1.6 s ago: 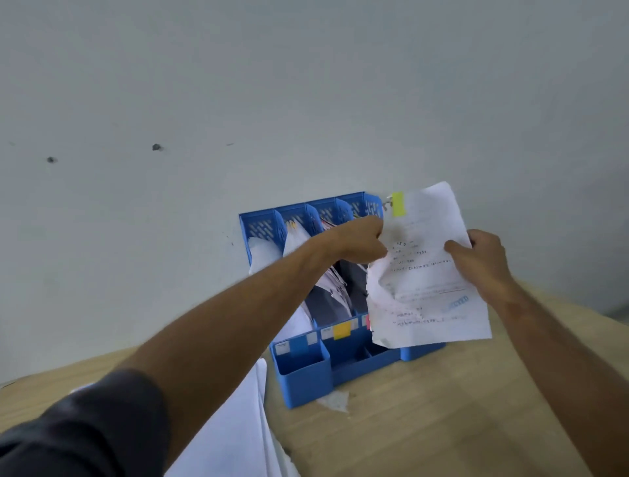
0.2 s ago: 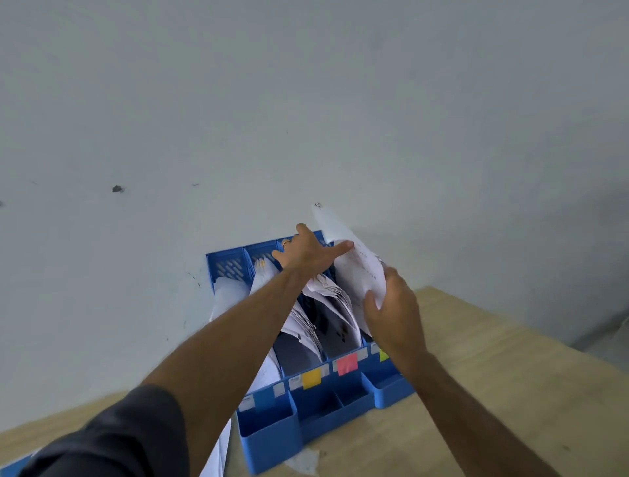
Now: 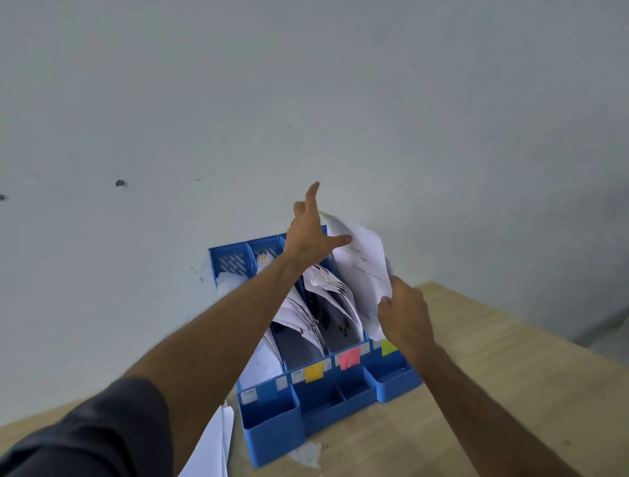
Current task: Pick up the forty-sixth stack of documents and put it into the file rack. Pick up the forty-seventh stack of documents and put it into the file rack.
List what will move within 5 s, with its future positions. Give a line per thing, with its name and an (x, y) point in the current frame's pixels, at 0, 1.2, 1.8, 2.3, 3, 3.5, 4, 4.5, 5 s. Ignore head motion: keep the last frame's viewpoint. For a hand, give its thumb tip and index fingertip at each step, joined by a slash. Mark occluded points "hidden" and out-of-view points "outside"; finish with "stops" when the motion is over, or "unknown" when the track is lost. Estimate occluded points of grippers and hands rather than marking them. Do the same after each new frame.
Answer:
white document with lime tab and blue stamp: (362, 273) (360, 275) (372, 291) stops
blue-striped document with orange tab: (211, 447) (211, 447) (211, 447) outside outside (257, 410) (303, 340) (306, 305) (293, 305)
left hand: (352, 236)/(320, 188) (348, 259)/(335, 239) (122, 412)/(132, 394) outside/(79, 465) (96, 363)/(94, 365) (197, 291)/(202, 289) (280, 300)/(251, 286) (317, 293)/(296, 254) (288, 261)/(269, 213)
right hand: (392, 299)/(389, 292) (362, 286)/(372, 294) (147, 446)/(166, 409) (149, 459)/(164, 421) (193, 364)/(199, 353) (288, 337)/(282, 327) (327, 286)/(322, 279) (318, 263)/(317, 258) (311, 304)/(312, 294)

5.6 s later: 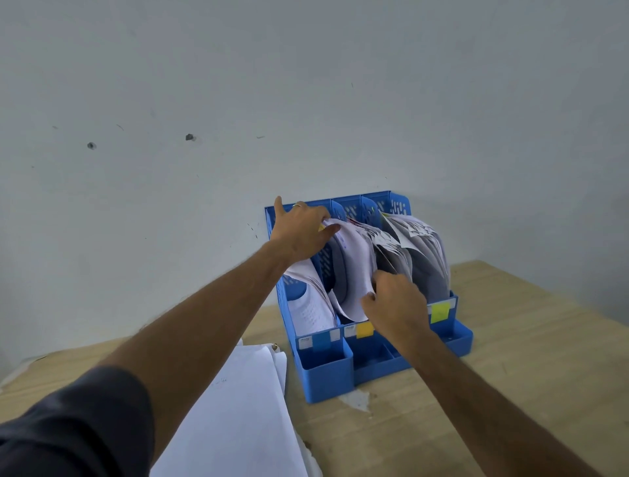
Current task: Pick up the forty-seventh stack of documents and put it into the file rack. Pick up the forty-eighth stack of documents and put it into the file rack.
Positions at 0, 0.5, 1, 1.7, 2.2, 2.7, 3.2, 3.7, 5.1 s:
mostly blank document with blue tab: (236, 418) (236, 418) (236, 418) (206, 472) (208, 456) (222, 390) (322, 307) (322, 272) (312, 278)
left hand: (337, 224)/(325, 222) (339, 239)/(331, 227) (245, 250)/(246, 251) (172, 402)/(169, 372) (163, 372)/(154, 376) (176, 293)/(173, 277) (290, 265)/(278, 275) (333, 222)/(309, 204) (314, 229)/(299, 211)
right hand: (371, 288)/(373, 291) (361, 291)/(379, 298) (239, 345)/(256, 341) (229, 380)/(232, 351) (236, 340)/(251, 349) (262, 302)/(265, 294) (358, 247)/(379, 259) (332, 233)/(346, 228) (323, 282)/(341, 293)

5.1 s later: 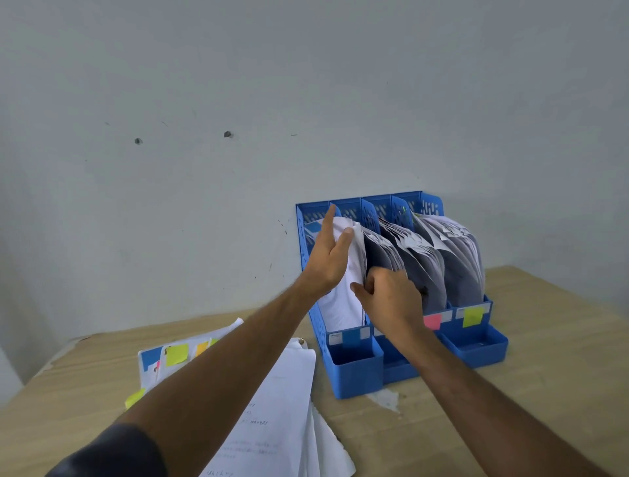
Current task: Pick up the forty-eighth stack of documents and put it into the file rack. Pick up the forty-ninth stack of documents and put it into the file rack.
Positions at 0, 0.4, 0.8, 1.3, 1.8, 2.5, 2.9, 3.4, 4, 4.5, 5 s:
mostly blank document with blue tab: (344, 275) (343, 265) (362, 302) stops
white document with lime tab and REJECTED stamp: (265, 418) (265, 418) (265, 418) (197, 463) (186, 434) (337, 322) (439, 299) (465, 288) (517, 254) (512, 252) (466, 237)
left hand: (347, 227)/(331, 209) (341, 235)/(332, 225) (218, 342)/(222, 333) (219, 370)/(212, 342) (213, 315)/(205, 325) (282, 259)/(291, 248) (398, 216)/(393, 241) (435, 206)/(414, 229) (461, 223)/(420, 231) (472, 256)/(441, 200) (450, 196)/(415, 158)
right hand: (353, 280)/(372, 292) (322, 284)/(343, 301) (238, 375)/(249, 340) (250, 362)/(254, 352) (250, 310)/(277, 309) (378, 286)/(369, 272) (464, 268)/(458, 269) (492, 273)/(484, 269) (562, 207)/(552, 200) (524, 228)/(527, 211) (490, 229)/(496, 232)

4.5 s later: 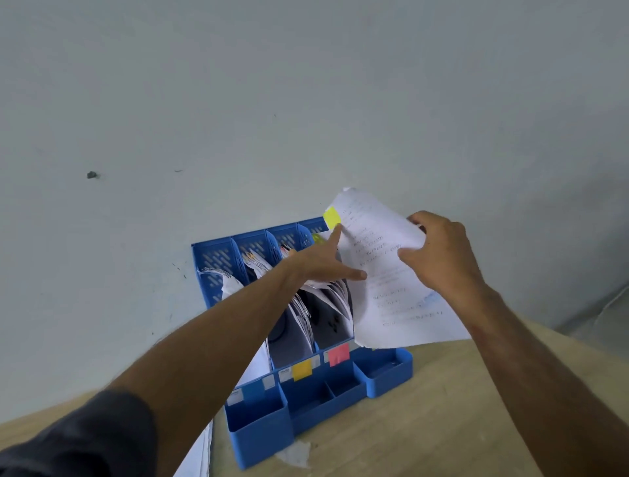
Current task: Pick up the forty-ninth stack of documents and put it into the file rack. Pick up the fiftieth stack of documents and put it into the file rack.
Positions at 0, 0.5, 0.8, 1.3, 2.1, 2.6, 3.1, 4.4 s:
white document with lime tab and REJECTED stamp: (393, 275) (352, 265) (345, 264) (340, 254) (353, 281) (355, 280) (357, 284) (363, 282)
left hand: (368, 279)/(338, 226) (341, 223)/(305, 187) (331, 208)/(324, 194) (329, 197)/(321, 180) (328, 233)/(325, 238) (329, 223)/(327, 228) (336, 241)/(333, 240) outside/(82, 440)
right hand: (404, 249)/(405, 232) (378, 252)/(383, 254) (357, 259)/(366, 257) (362, 282)/(360, 253) (368, 275)/(392, 273) (379, 270)/(390, 286) (373, 288)/(387, 295) outside/(152, 428)

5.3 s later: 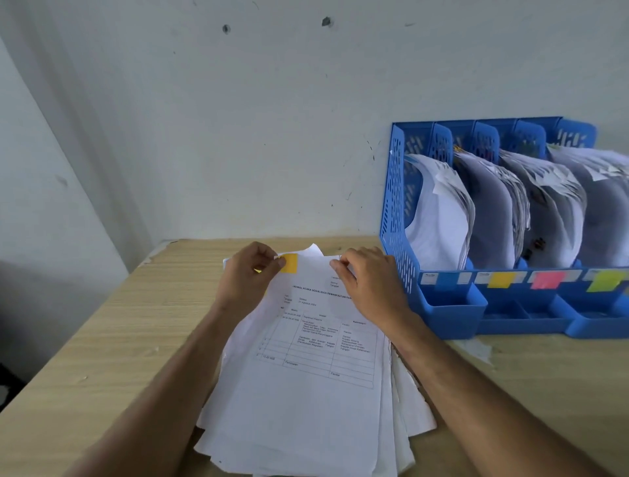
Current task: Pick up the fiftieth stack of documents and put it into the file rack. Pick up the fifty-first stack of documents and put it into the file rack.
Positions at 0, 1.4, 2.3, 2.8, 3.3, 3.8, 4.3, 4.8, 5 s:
table form document with orange tab: (307, 359) (486, 243) (571, 181) (534, 158) (501, 195) (497, 200) (499, 210) stops
left hand: (282, 262)/(275, 264) (451, 168)/(458, 144) (507, 130)/(462, 182) (519, 132)/(476, 76) (486, 149)/(467, 134) (482, 147)/(478, 128) (475, 154)/(492, 120) (449, 168)/(459, 148) (380, 186)/(379, 176)
right hand: (332, 262)/(342, 270) (511, 218)/(499, 211) outside (552, 174)/(563, 177) (516, 206)/(519, 221) (519, 207)/(525, 226) (527, 209)/(541, 224) (483, 198)/(508, 212) (403, 216)/(423, 228)

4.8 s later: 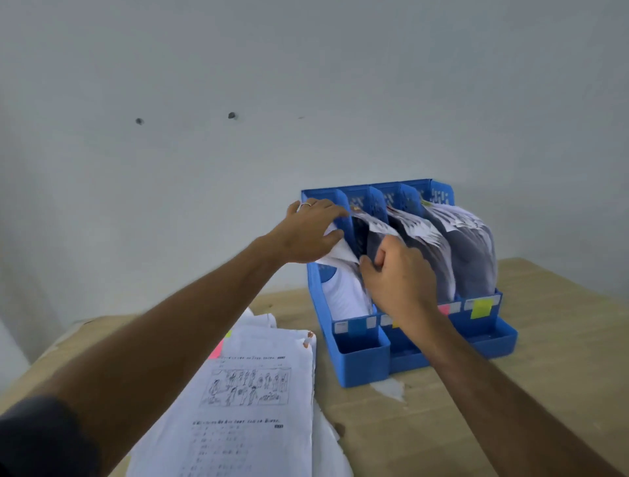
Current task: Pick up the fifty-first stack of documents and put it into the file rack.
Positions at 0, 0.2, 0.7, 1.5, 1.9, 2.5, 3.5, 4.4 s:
illustrated worksheet with pink tab: (241, 413) (241, 413) (222, 447) (222, 404) (319, 327) (449, 288) (469, 242) (425, 233)
left hand: (339, 230)/(347, 212) (278, 253)/(281, 242) (213, 370)/(203, 338) (207, 300)/(213, 297) (257, 246)/(260, 247) (406, 188)/(378, 222) (427, 196)/(394, 219) (410, 186)/(407, 168)
right hand: (365, 254)/(383, 265) (302, 276)/(317, 286) (247, 369)/(266, 332) (281, 295)/(295, 286) (352, 293)/(345, 275) (461, 265)/(449, 262) (490, 210)/(497, 208) (438, 252)/(438, 244)

